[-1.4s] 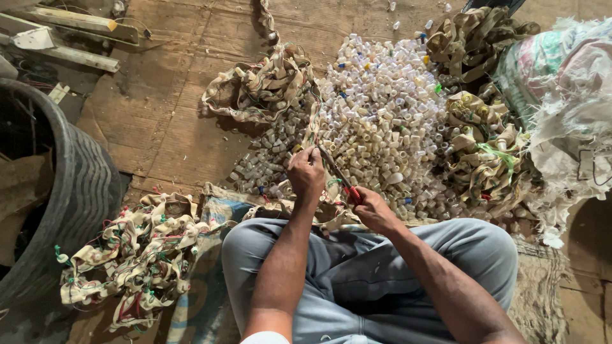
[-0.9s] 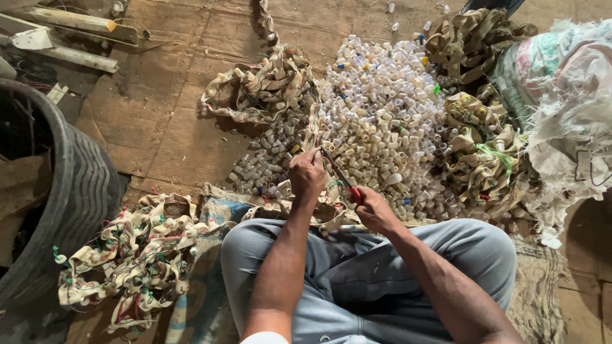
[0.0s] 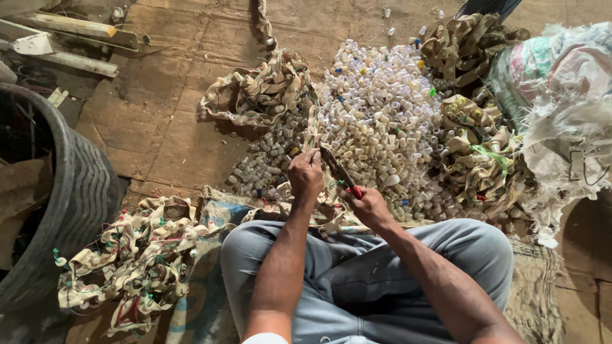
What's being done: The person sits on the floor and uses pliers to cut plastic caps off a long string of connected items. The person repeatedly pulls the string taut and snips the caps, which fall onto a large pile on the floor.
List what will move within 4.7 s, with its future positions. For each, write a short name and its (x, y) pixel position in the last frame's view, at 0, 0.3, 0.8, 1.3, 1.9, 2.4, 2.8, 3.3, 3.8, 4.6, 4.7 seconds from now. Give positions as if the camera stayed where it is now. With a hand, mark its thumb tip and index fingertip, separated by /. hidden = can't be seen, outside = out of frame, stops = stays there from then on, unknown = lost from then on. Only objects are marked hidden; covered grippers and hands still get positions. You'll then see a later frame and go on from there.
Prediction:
red-handled cutting pliers: (344, 177) (352, 172) (364, 163) (371, 140) (369, 143) (367, 159) (350, 176) (347, 180) (345, 185) (348, 190) (355, 185)
long beige fabric strip with plastic caps: (312, 137) (310, 137) (313, 137) (345, 154) (342, 151) (320, 142) (315, 141) stops
left hand: (316, 152)/(315, 150) (306, 151)/(310, 150) (323, 166)/(328, 165) (357, 196)/(360, 192) (350, 177)/(345, 173) (335, 165)/(334, 162) (322, 159)/(318, 156) (324, 161)/(317, 154) (320, 159)/(321, 159) (317, 159)/(317, 156) (311, 158)/(312, 156)
right hand: (344, 195)/(348, 204) (349, 185)/(350, 194) (359, 176)/(356, 176) (355, 161)/(364, 153) (359, 161)/(364, 150) (359, 169)/(362, 160) (356, 192)/(351, 177) (356, 199)/(352, 182) (358, 205)/(350, 187) (346, 196)/(351, 213) (355, 188)/(351, 200)

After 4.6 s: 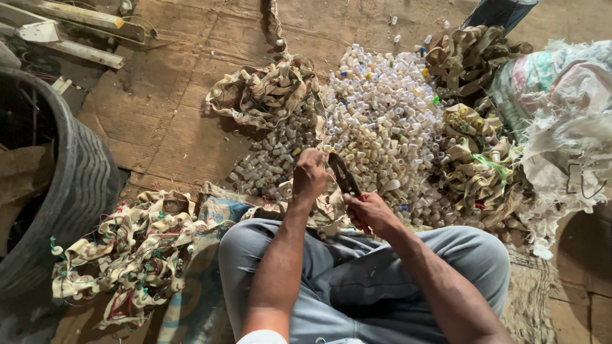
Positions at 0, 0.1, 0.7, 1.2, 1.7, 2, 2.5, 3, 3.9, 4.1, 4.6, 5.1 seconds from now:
red-handled cutting pliers: (350, 190) (359, 185) (353, 185) (357, 185) (357, 183) (361, 185) (362, 187) (371, 178) (360, 200) (361, 192) (358, 185) (359, 185)
left hand: (321, 158)/(321, 155) (315, 156)/(316, 155) (323, 158)/(320, 155) (327, 163)/(324, 159) (328, 165)/(326, 161) (327, 165)/(328, 163) (327, 168)/(331, 166) (324, 154)/(327, 151) (325, 161)/(326, 150) (326, 162)/(328, 152) stops
right hand: (348, 197)/(352, 214) (358, 189)/(354, 200) (362, 204)/(357, 196) (361, 198)/(364, 185) (365, 198)/(366, 183) (370, 200)/(370, 187) (373, 200)/(374, 195) (365, 183)/(364, 198) (363, 212)/(359, 210) (364, 203)/(364, 186) (365, 200)/(366, 180) (368, 195)/(368, 179)

